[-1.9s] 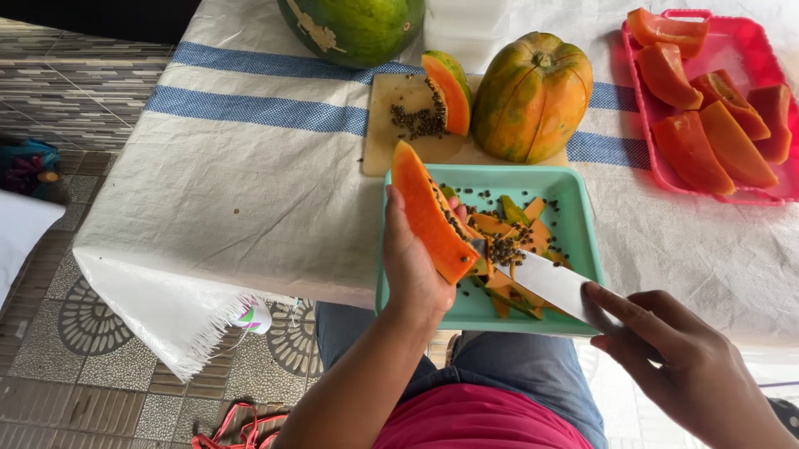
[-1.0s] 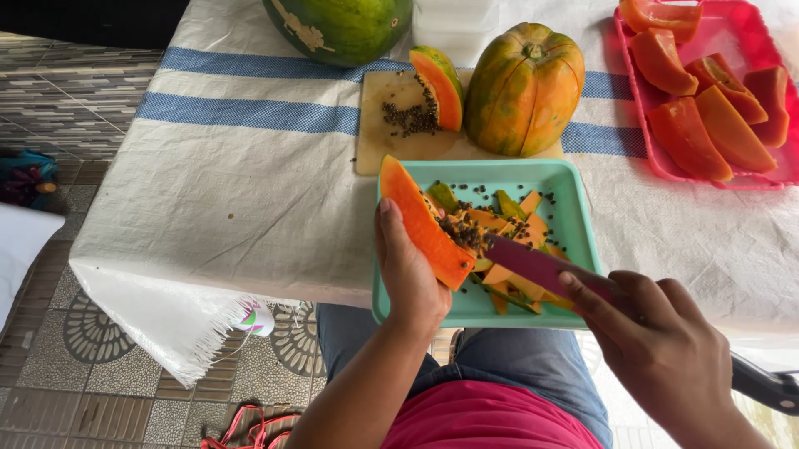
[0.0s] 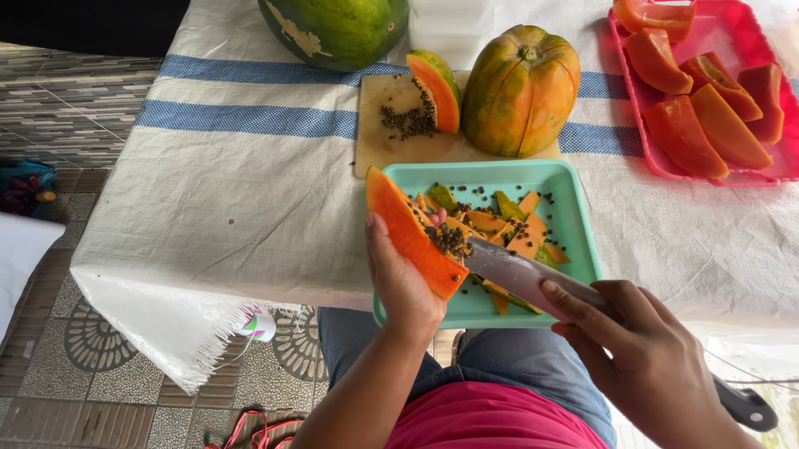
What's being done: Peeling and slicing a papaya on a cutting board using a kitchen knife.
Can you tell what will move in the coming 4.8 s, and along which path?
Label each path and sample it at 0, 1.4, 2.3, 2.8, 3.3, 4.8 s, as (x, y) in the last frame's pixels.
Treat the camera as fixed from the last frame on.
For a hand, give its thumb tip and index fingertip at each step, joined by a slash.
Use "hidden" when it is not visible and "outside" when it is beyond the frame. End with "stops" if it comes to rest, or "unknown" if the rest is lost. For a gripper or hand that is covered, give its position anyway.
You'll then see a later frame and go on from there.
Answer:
right hand: (561, 323)/(551, 286) (559, 311)/(545, 279) (556, 312)/(538, 282) (571, 309)/(542, 284) (581, 305)/(557, 284) (565, 327)/(551, 287)

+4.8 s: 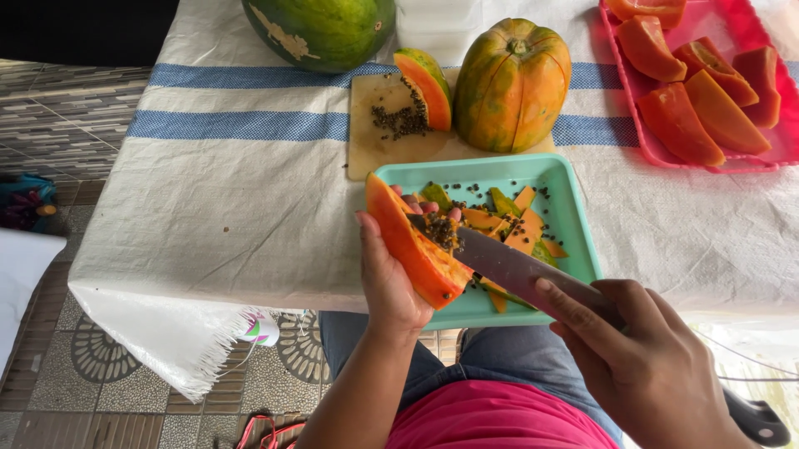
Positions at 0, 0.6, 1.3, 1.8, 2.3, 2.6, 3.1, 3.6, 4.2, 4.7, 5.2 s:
papaya wedge: (413, 246) (411, 242) (419, 246) (416, 247) (422, 250) (411, 244) (403, 242) (406, 245) (397, 227) (405, 237) (402, 235)
kitchen knife with black handle: (531, 277) (529, 279) (536, 270) (538, 285) (540, 276) (547, 291) (551, 270) (542, 286) (531, 290) (535, 282) (542, 272)
left hand: (360, 218)/(400, 192) (365, 218)/(394, 193) (363, 210)/(405, 193) (365, 214)/(406, 196) (369, 212)/(411, 199) (359, 216)/(399, 201) (345, 219)/(386, 201) (350, 205)/(391, 190) (338, 210)/(363, 189) (341, 213)/(384, 197) (339, 209)/(378, 197)
right hand: (562, 325)/(545, 285) (583, 336)/(545, 291) (593, 324)/(548, 276) (592, 346)/(549, 295) (588, 343)/(550, 282) (604, 348)/(555, 296) (614, 312)/(564, 279) (575, 339)/(554, 285) (578, 340)/(552, 299) (569, 348)/(563, 296) (570, 335)/(568, 288)

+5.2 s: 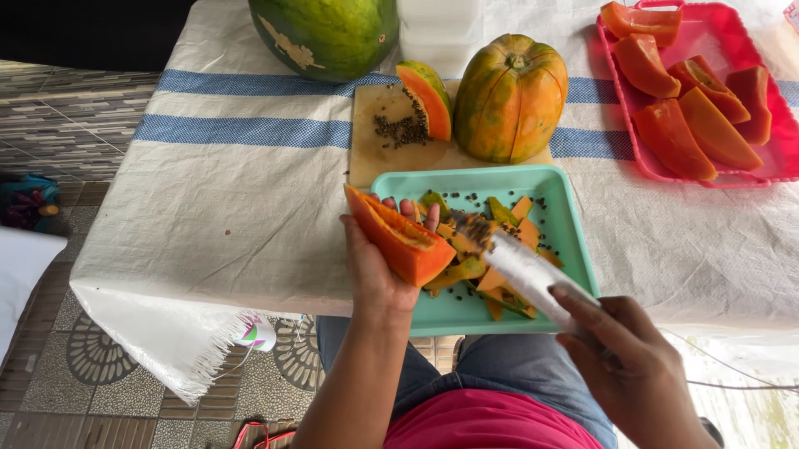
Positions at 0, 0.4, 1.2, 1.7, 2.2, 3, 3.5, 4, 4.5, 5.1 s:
papaya wedge: (401, 239) (434, 267) (444, 294) (463, 242) (469, 221) (459, 224) (457, 227) (461, 232) (470, 261) (473, 263)
kitchen knife with black handle: (537, 278) (552, 272) (535, 243) (561, 202) (478, 278) (459, 279) (454, 279) (457, 269) (468, 243) (473, 225)
left hand: (341, 212)/(378, 201) (449, 211)/(479, 227) (485, 244)/(516, 260) (430, 214)/(476, 232) (443, 178)/(497, 176) (434, 181)/(440, 184) (447, 188)/(442, 182) (458, 191)/(452, 184) (463, 191)/(464, 187) (458, 189)/(475, 189)
right hand: (563, 340)/(562, 294) (570, 305)/(543, 259) (569, 274)/(531, 274) (593, 250)/(560, 217) (504, 330)/(501, 261) (488, 327)/(491, 248) (489, 326)/(485, 260) (499, 315)/(483, 238) (518, 290)/(491, 230) (517, 269)/(487, 215)

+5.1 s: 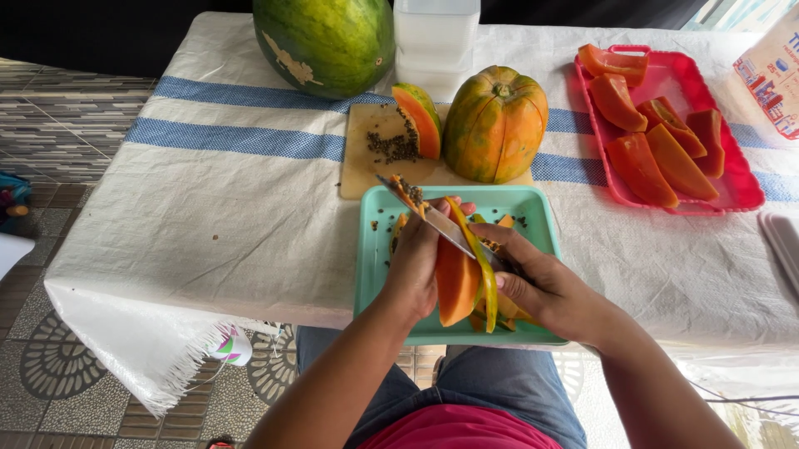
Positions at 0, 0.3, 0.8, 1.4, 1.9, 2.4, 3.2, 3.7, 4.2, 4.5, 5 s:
papaya wedge: (456, 274) (458, 271) (463, 253) (452, 259) (458, 256) (447, 259) (436, 245) (431, 233) (437, 237) (443, 239) (449, 263)
kitchen knife with black handle: (457, 237) (460, 228) (476, 210) (466, 227) (470, 211) (486, 189) (471, 257) (438, 303) (431, 280) (436, 266) (451, 247)
left hand: (443, 203)/(459, 204) (444, 212)/(462, 207) (453, 228)/(458, 202) (472, 264)/(472, 200) (483, 277)/(486, 216) (466, 246)/(473, 200) (415, 190)/(428, 203) (402, 193)/(420, 196) (410, 205)/(424, 195) (418, 203)/(427, 194) (442, 211)/(451, 196)
right hand: (496, 279)/(470, 229) (497, 269)/(466, 219) (511, 244)/(482, 211) (484, 265)/(464, 213) (500, 245)/(479, 196) (512, 231)/(504, 184) (495, 300)/(488, 236) (458, 338)/(454, 259) (461, 324)/(460, 261) (469, 312)/(469, 255) (486, 293)/(481, 238)

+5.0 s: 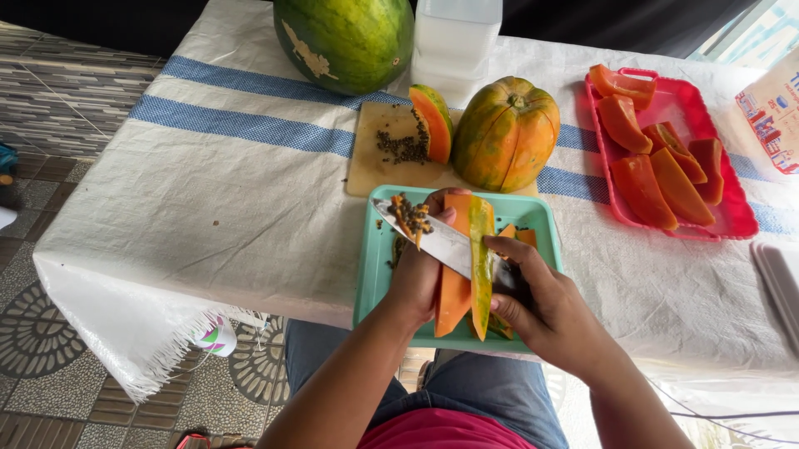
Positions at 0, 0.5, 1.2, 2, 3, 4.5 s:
papaya wedge: (456, 268) (462, 273) (443, 256) (433, 263) (440, 274) (421, 260)
kitchen knife with black handle: (458, 252) (469, 233) (504, 192) (510, 203) (476, 264) (472, 257)
left hand: (453, 215)/(463, 201) (461, 216)/(477, 203) (436, 193)/(451, 202) (419, 204)/(439, 209) (422, 207)/(448, 209) (399, 204)/(426, 195)
right hand: (491, 300)/(489, 245) (502, 285)/(499, 226) (515, 249)/(524, 208) (528, 254)/(516, 239) (501, 297)/(494, 264) (500, 290)/(484, 261)

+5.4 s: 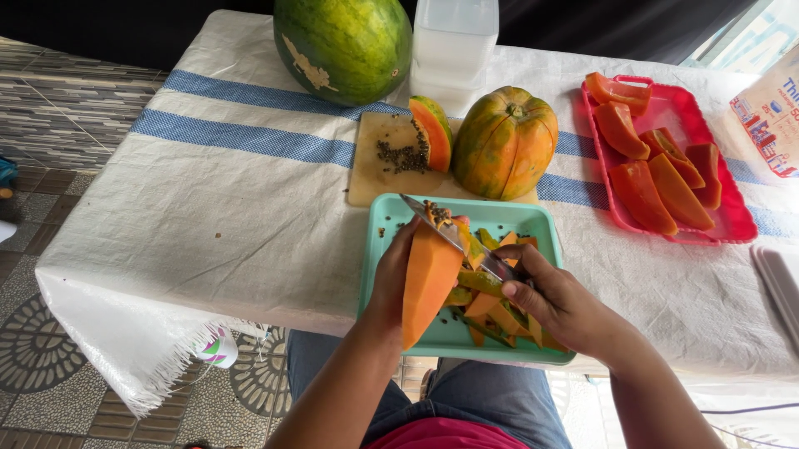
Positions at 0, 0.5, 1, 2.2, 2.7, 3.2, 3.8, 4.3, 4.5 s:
papaya wedge: (429, 277) (431, 277) (449, 265) (643, 123) (620, 131) stops
kitchen knife with black handle: (481, 256) (509, 254) (543, 282) (540, 302) (525, 300) (521, 303) (522, 300) (534, 294) (531, 308)
left hand: (422, 223)/(456, 219) (422, 223)/(446, 227) (498, 162)/(539, 175) (659, 190)/(653, 170) (509, 290)/(505, 245) (485, 282)/(481, 257) (466, 265)/(459, 258) (438, 239)/(435, 221) (491, 271)/(478, 239)
right hand: (506, 285)/(492, 259) (517, 281)/(521, 245) (548, 305)/(550, 271) (555, 332)/(558, 287) (529, 325)/(530, 284) (525, 330)/(526, 288) (533, 331)/(534, 288) (560, 330)/(560, 289) (543, 340)/(545, 298)

